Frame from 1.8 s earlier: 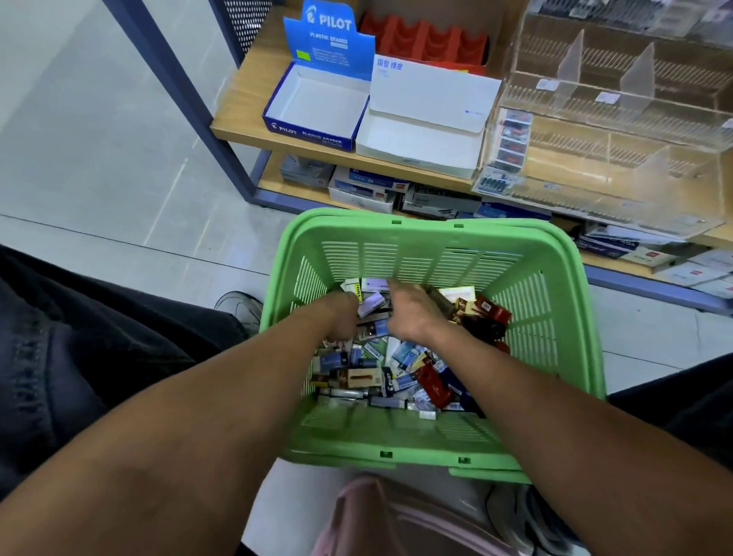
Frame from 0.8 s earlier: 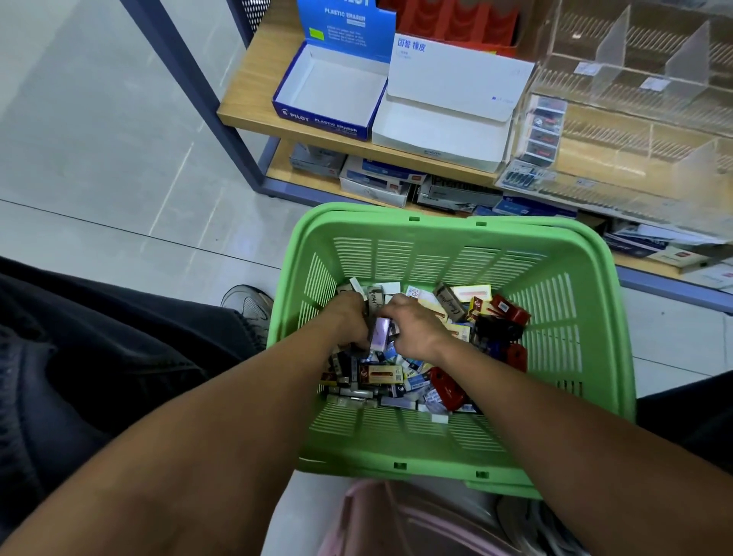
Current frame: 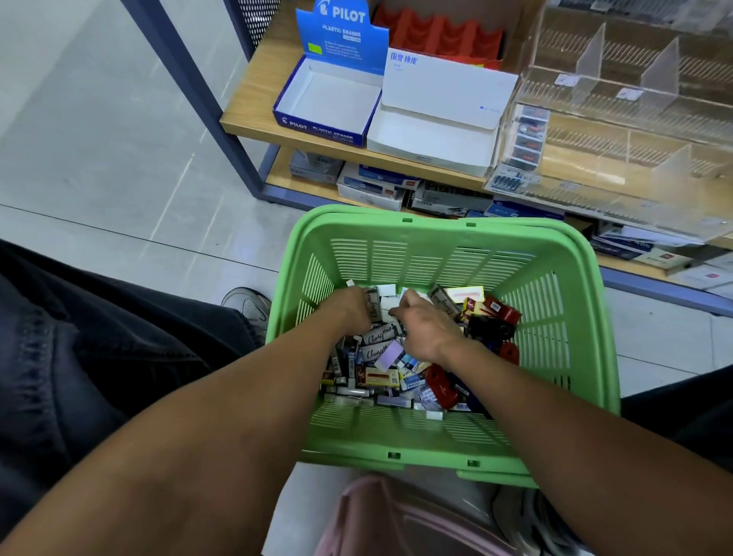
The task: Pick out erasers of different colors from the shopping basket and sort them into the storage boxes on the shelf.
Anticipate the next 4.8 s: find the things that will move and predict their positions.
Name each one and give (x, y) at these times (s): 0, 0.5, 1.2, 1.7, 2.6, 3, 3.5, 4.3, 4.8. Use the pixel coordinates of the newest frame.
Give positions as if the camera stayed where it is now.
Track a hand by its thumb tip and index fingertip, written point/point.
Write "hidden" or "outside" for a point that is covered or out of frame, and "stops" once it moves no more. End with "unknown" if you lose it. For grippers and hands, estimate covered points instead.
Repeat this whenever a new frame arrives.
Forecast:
red oval eraser: (502, 311) (502, 311) (502, 311) hidden hidden hidden (413, 342) (451, 313) (418, 310)
blue oval eraser: hidden hidden hidden hidden hidden hidden hidden (433, 341) (397, 389)
pile of small assorted erasers: (387, 353) (393, 355) (396, 350) (413, 352) (408, 352) (411, 353) (408, 368) stops
left hand: (364, 320)/(362, 318) (369, 332)/(362, 324) (375, 307)/(382, 293) (406, 333)/(425, 305) (383, 317)/(387, 314) (430, 320)/(430, 291) (427, 333)/(433, 326) (468, 340)/(461, 311) (418, 338)/(418, 316)
right hand: (411, 343)/(392, 322) (400, 348)/(395, 340) (424, 329)/(417, 299) (477, 313)/(471, 295) (461, 340)/(437, 292) (470, 319)/(449, 295) (502, 372)/(482, 337) (437, 313)/(446, 309) (452, 338)/(459, 323)

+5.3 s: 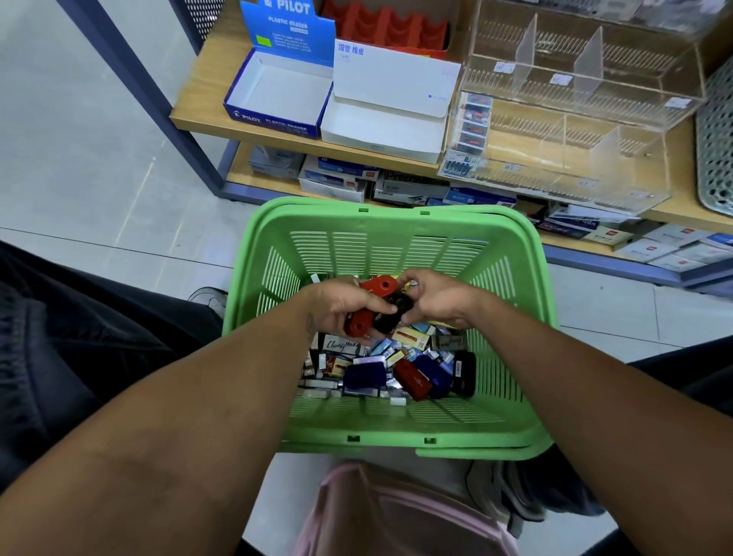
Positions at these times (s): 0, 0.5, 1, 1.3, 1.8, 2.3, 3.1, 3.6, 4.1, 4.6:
red oval eraser: (371, 300) (330, 291) (343, 284) (352, 283) (350, 279) (356, 273) (370, 273) (368, 268) (359, 260) (358, 258)
black oval eraser: (393, 312) (349, 304) (367, 287) (374, 288) (375, 272) (383, 269) (401, 274) (398, 271) (388, 263) (387, 262)
red oval eraser with sleeve: (411, 379) (411, 379) (411, 379) (406, 375) (401, 282) (388, 297) (401, 310) (397, 309) (389, 301) (387, 302)
blue oval eraser: (365, 376) (361, 376) (362, 309) (368, 308) (373, 297) hidden hidden hidden hidden hidden
blue oval eraser: (433, 375) (433, 375) (433, 375) (421, 351) (399, 306) hidden hidden hidden hidden hidden
blue and black oval erasers: (463, 374) (463, 374) (463, 374) (463, 374) (463, 374) (463, 374) (463, 374) (447, 335) (433, 300) (378, 338)
left hand: (393, 319)/(383, 314) (354, 309)/(340, 300) (373, 292)/(366, 291) (381, 296)/(363, 288) (381, 277)/(378, 280) (388, 277)/(385, 279) (404, 283)/(398, 285) (398, 280)/(395, 283) (390, 271)/(386, 277) (388, 270)/(387, 274)
right hand: (405, 326)/(396, 298) (378, 386)/(371, 361) (388, 326)/(380, 314) (399, 390)/(415, 356) (399, 278)/(402, 295) (385, 316)/(388, 287) (424, 364)/(415, 339) (441, 374)/(416, 367) (418, 303)/(436, 295) (377, 350)/(389, 349)

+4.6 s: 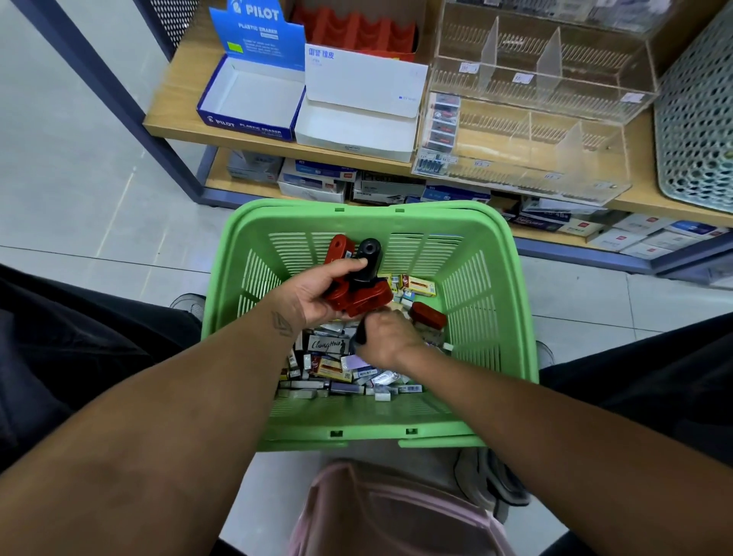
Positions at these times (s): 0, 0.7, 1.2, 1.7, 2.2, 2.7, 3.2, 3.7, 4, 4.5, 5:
red oval eraser: (338, 258) (340, 260) (339, 260) (341, 259) (342, 256) (331, 252) (330, 257) (327, 252) (339, 259) (345, 271) (336, 269)
black oval eraser: (365, 260) (366, 265) (367, 265) (370, 266) (369, 265) (358, 263) (358, 267) (354, 265) (365, 274) (370, 286) (361, 282)
red oval eraser with sleeve: (368, 299) (366, 302) (366, 303) (368, 303) (365, 302) (353, 300) (353, 303) (345, 303) (355, 310) (358, 321) (352, 317)
blue and black oval erasers: (360, 335) (398, 352) (402, 344) (372, 336) (347, 340) (375, 329) (379, 353) (335, 349) (411, 344) (403, 355) (403, 355)
pile of small assorted erasers: (355, 355) (355, 355) (355, 355) (355, 355) (329, 353) (338, 349) (338, 349) (315, 348) (328, 336) stops
left hand: (367, 268)/(368, 273) (368, 272)/(367, 276) (368, 274)/(366, 278) (370, 273)/(370, 278) (370, 274)/(367, 277) (358, 272)/(357, 275) (358, 275)/(356, 279) (354, 271)/(354, 274) (364, 279)/(362, 284) (369, 292)/(364, 295) (362, 288)/(358, 291)
right hand: (361, 348)/(373, 346) (385, 359)/(400, 347) (395, 360)/(405, 328) (366, 347)/(372, 330) (344, 346)/(350, 331) (373, 334)/(380, 322) (374, 357)/(380, 350) (339, 354)/(336, 345) (406, 343)/(410, 331) (419, 330)/(413, 319) (407, 316)/(409, 296)

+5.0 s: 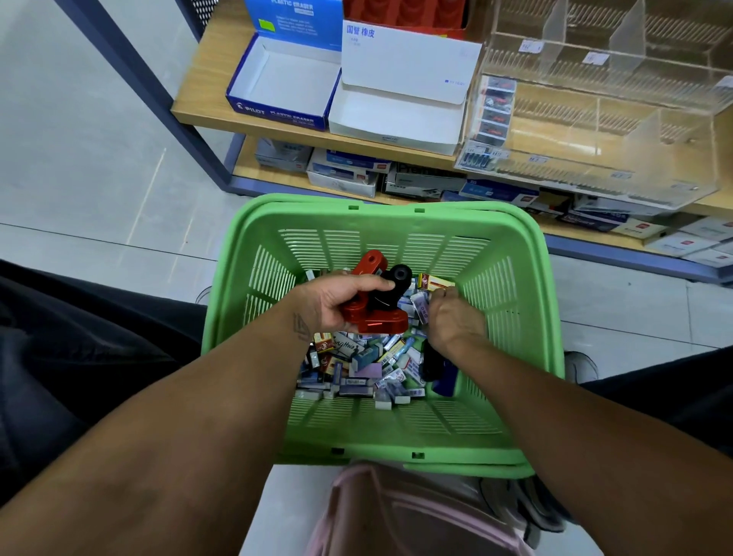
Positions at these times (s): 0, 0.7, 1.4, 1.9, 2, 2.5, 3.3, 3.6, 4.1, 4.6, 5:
red oval eraser: (366, 269) (366, 267) (373, 265) (379, 270) (389, 278) (454, 338) hidden hidden hidden hidden hidden
black oval eraser: (393, 284) (394, 282) (398, 283) (403, 289) (412, 299) hidden hidden hidden hidden hidden hidden
red oval eraser with sleeve: (383, 322) (383, 319) (387, 320) (391, 324) (397, 334) (454, 380) hidden hidden hidden hidden hidden
pile of small assorted erasers: (364, 358) (364, 358) (364, 358) (364, 358) (364, 358) (364, 358) (322, 368) (299, 354) (283, 359) (287, 350) (277, 357)
left hand: (394, 291)/(388, 292) (394, 289)/(390, 291) (400, 290)/(393, 292) (406, 298)/(398, 299) (414, 305)/(407, 307) (473, 369)/(452, 341) (326, 315)/(327, 308) (305, 306)/(306, 292) (304, 271)/(307, 268) (296, 261)/(301, 270) (297, 267)/(308, 269)
right hand: (439, 319)/(441, 298) (426, 334)/(425, 296) (424, 332)/(426, 325) (447, 335)/(446, 326) (447, 322)/(447, 315) (452, 275)/(446, 277) (367, 364)/(336, 344) (364, 368)/(319, 342) unknown

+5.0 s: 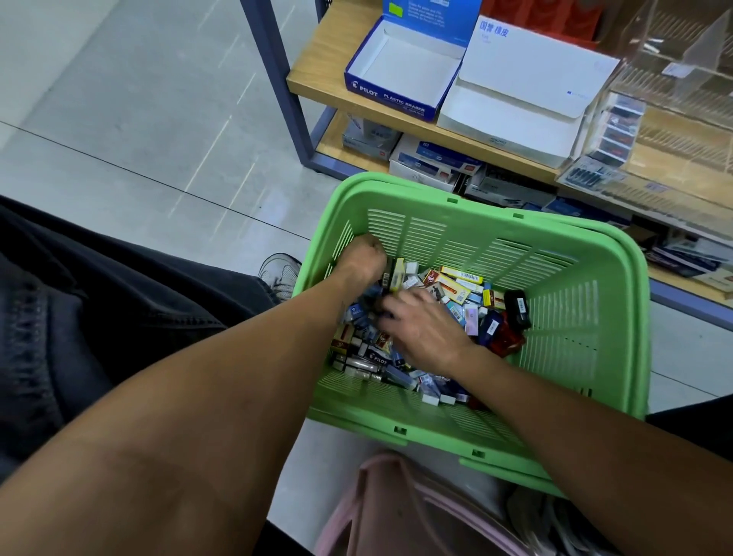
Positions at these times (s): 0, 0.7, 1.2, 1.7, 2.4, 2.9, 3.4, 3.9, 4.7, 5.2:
pile of small assorted erasers: (401, 330) (401, 333) (410, 316) (408, 316) (407, 336) (409, 335) (411, 332) (410, 332) (412, 334) (417, 320)
left hand: (372, 251)/(379, 255) (374, 268)/(381, 263) (369, 263)/(379, 260) (379, 269)/(377, 267) (374, 302)/(366, 286) (374, 262)/(389, 280) (380, 250)/(403, 275) (367, 232)/(393, 255) (376, 297)/(383, 277) (426, 353)/(446, 336)
right hand: (398, 339)/(374, 325) (410, 293)/(392, 272) (399, 366)/(365, 337) (402, 359)/(366, 322) (404, 316)/(399, 261) (412, 309)/(399, 278) (406, 314)/(396, 277) (423, 308)/(402, 272) (463, 287)/(452, 285) (476, 321)/(458, 292)

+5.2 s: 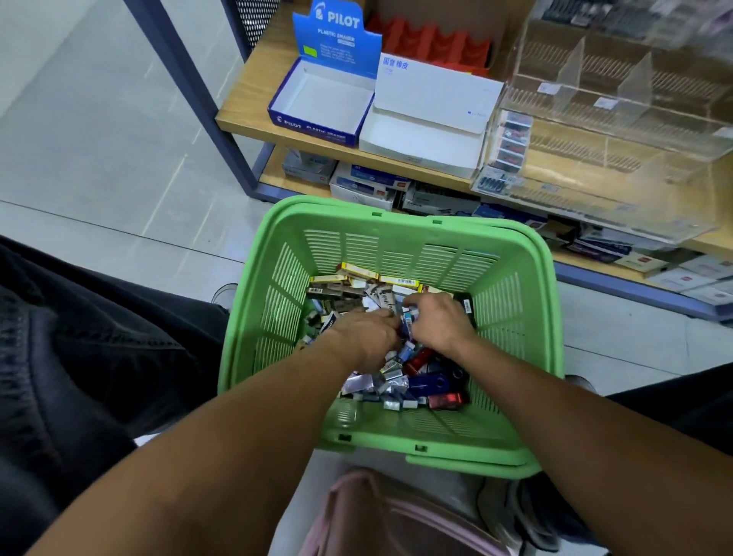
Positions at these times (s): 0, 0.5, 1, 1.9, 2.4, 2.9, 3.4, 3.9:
pile of small assorted erasers: (369, 332) (380, 357) (392, 331) (387, 328) (380, 329) (384, 331) (385, 338) (385, 338)
left hand: (380, 364)/(399, 344) (390, 331)/(416, 299) (379, 314)/(379, 307) (383, 337)/(412, 325) (420, 390)/(418, 381) (355, 361)/(352, 359) (418, 385)/(417, 368) (425, 371)/(421, 365)
right hand: (423, 326)/(404, 301) (456, 314)/(454, 303) (421, 315)/(412, 309) (418, 317)/(410, 287) (427, 316)/(413, 301) (424, 321)/(406, 317) (446, 354)/(433, 337) (434, 344)/(428, 333)

